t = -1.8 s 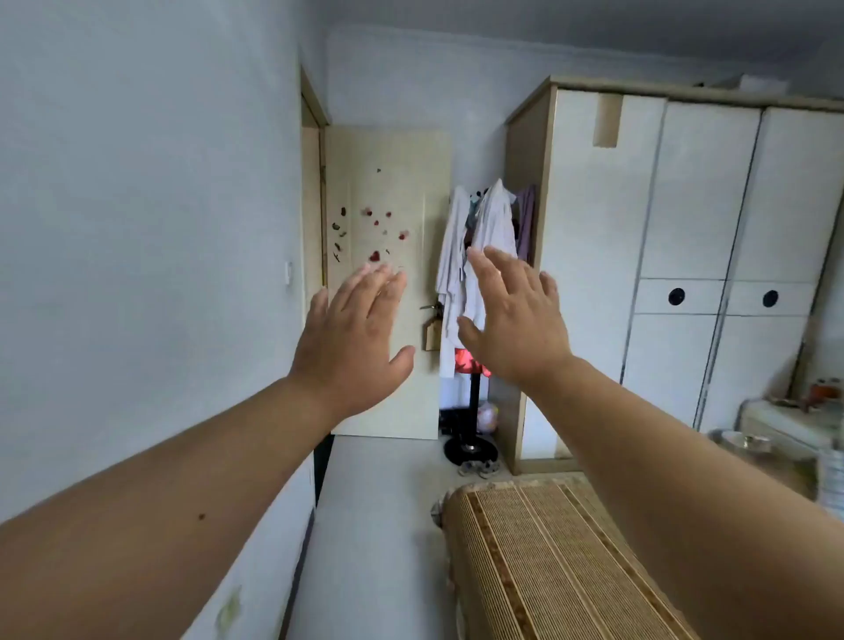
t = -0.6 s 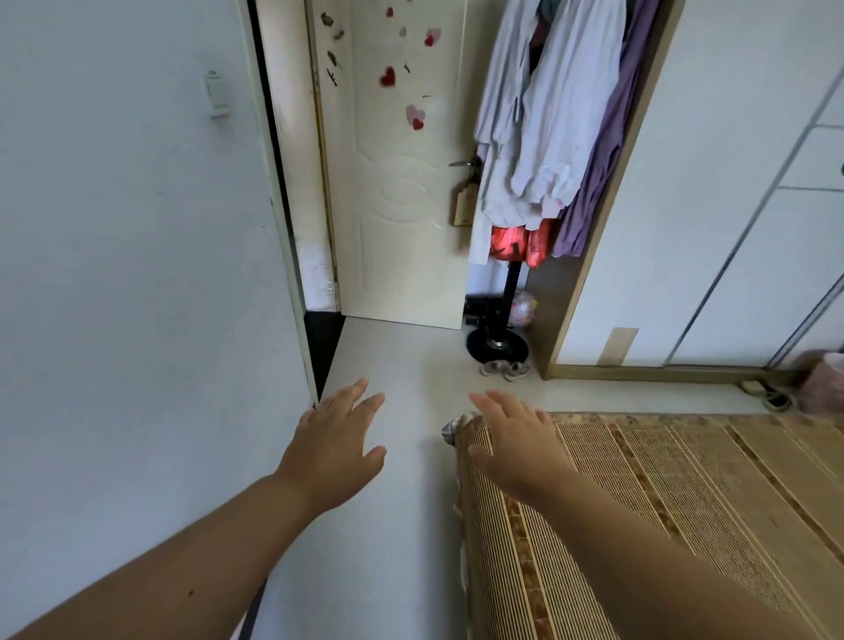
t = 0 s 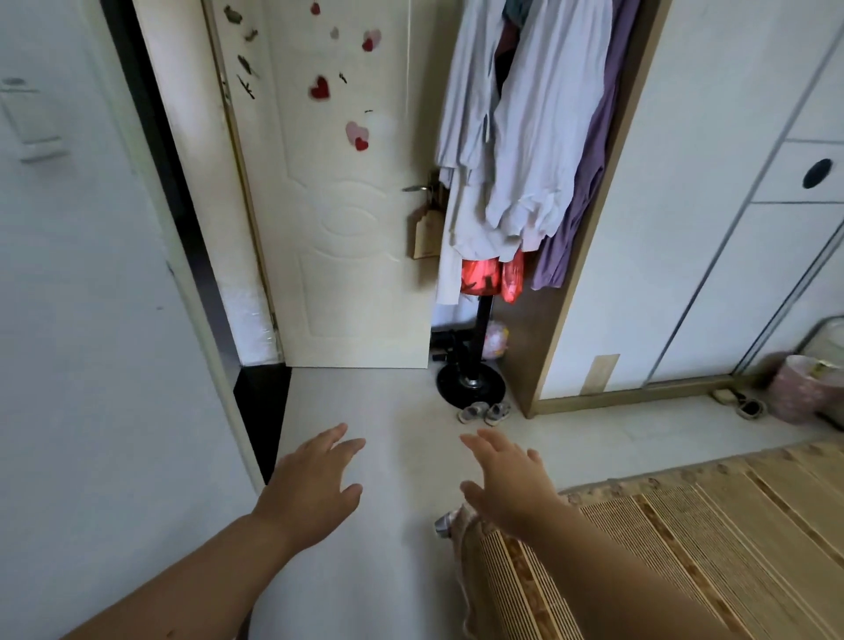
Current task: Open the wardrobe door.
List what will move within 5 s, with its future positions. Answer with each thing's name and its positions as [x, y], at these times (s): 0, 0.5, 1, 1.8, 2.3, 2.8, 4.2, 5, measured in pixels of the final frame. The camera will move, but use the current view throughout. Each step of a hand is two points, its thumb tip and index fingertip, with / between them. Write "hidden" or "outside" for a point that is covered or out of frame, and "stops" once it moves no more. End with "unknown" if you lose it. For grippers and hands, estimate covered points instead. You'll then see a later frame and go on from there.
white sliding wardrobe door: [688, 178] [688, 178] [688, 178] [688, 178] [688, 178] [688, 178] [688, 178] [696, 62]
left hand: [362, 479]/[362, 430] [404, 341]/[404, 313] [454, 277]/[460, 258] [567, 258]/[585, 247] [672, 255]/[687, 245] [727, 250]/[743, 241] [791, 146]/[789, 134] [770, 72]/[775, 42]
right hand: [460, 479]/[461, 426] [459, 357]/[464, 330] [490, 290]/[497, 274] [592, 280]/[610, 271] [694, 278]/[709, 269] [750, 269]/[762, 262] [789, 116]/[791, 103] [781, 67]/[792, 40]

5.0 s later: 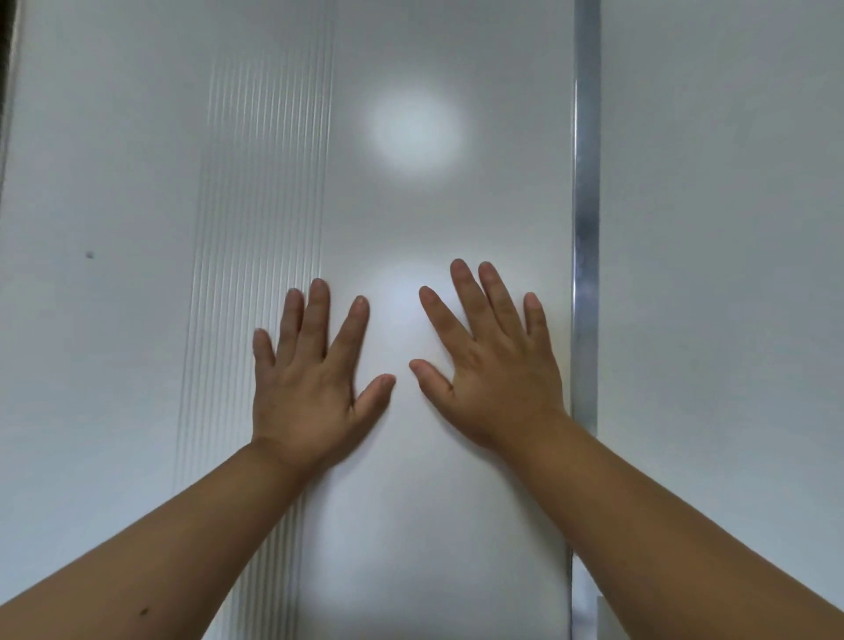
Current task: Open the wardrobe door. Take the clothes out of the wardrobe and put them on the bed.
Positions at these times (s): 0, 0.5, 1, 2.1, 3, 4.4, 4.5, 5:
white sliding wardrobe door: [290, 343] [332, 342] [415, 325] [575, 284] [659, 298] [655, 305] stops
left hand: [386, 371]/[353, 294] [455, 375]/[421, 290] [442, 381]/[425, 290] [308, 325]/[287, 278] [491, 353]/[459, 287] [426, 417]/[401, 315] [364, 424]/[356, 335] outside/[2, 270]
right hand: [422, 358]/[435, 287] [494, 363]/[503, 289] [596, 367]/[603, 293] [352, 306]/[350, 243] [444, 299]/[481, 220] [485, 352]/[484, 321] [440, 368]/[433, 347] [136, 341]/[144, 302]

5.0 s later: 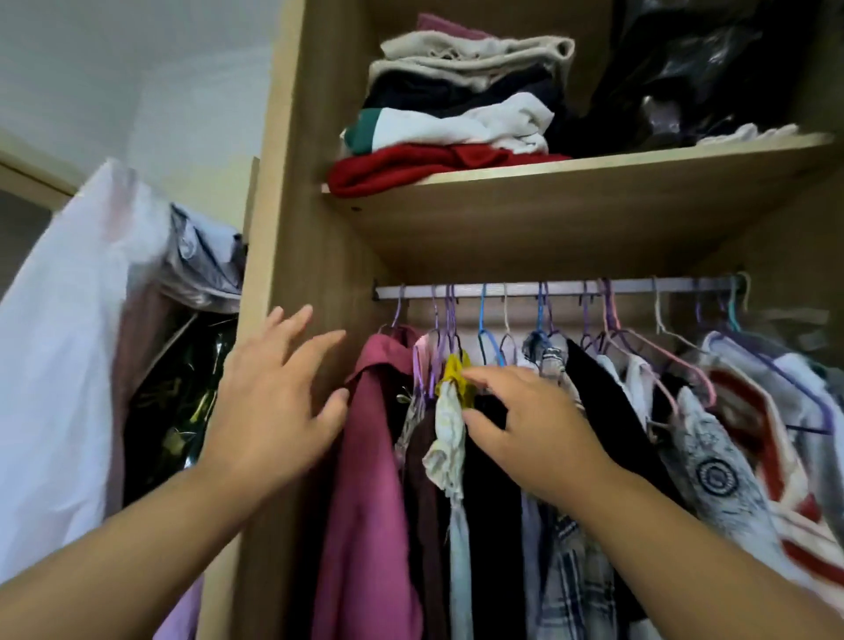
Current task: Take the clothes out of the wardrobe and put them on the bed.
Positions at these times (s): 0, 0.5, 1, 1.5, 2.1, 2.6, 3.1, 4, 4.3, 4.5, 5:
brown side-striped trousers on purple hanger: [427, 528] [427, 528] [432, 478] [440, 461] [514, 540] outside hidden hidden hidden hidden hidden
left hand: [347, 392]/[334, 338] [279, 332]/[256, 268] [280, 330]/[254, 266] [282, 335]/[260, 272] [393, 384]/[383, 304] [632, 489]/[602, 415] outside unknown
right hand: [463, 406]/[455, 365] [433, 366]/[443, 348] [447, 354]/[456, 356] [463, 315]/[464, 334] [583, 337]/[585, 363] outside unknown

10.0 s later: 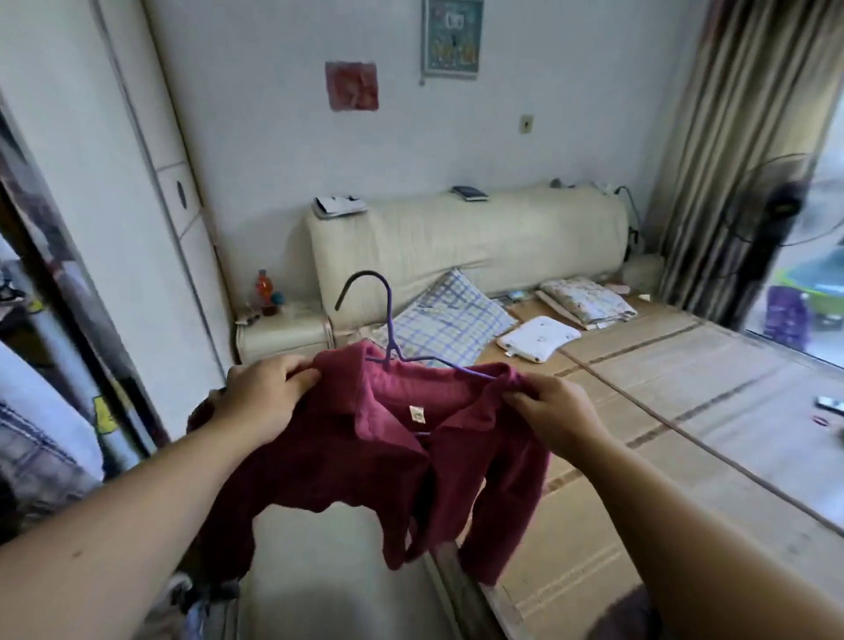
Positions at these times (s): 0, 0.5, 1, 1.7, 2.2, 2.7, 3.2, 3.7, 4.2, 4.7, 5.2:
magenta collared shirt on purple hanger: [382, 455] outside outside outside [789, 545] stops
left hand: [319, 362]/[321, 358] [669, 480]/[665, 488] [814, 549]/[802, 550] [733, 568]/[709, 539] [576, 470]/[561, 425] [79, 364]/[28, 258] unknown
right hand: [503, 395]/[500, 395] outside outside outside [578, 468]/[562, 429] [147, 423]/[114, 369] outside outside outside outside outside

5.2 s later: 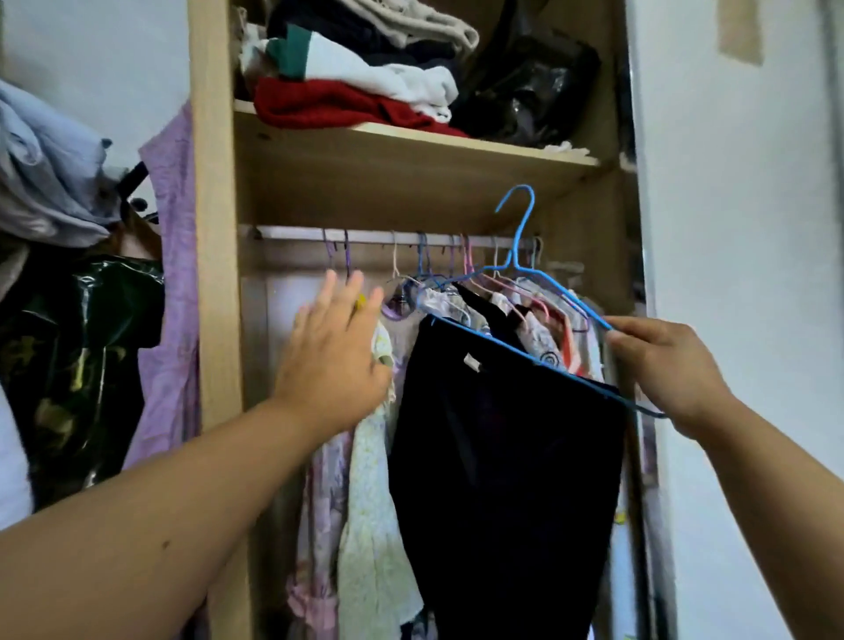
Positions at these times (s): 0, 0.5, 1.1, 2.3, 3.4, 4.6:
black trousers on blue hanger: [508, 488] outside outside hidden hidden hidden
left hand: [375, 364]/[373, 287] [563, 443]/[558, 398] outside unknown
right hand: [606, 333]/[582, 325] outside unknown

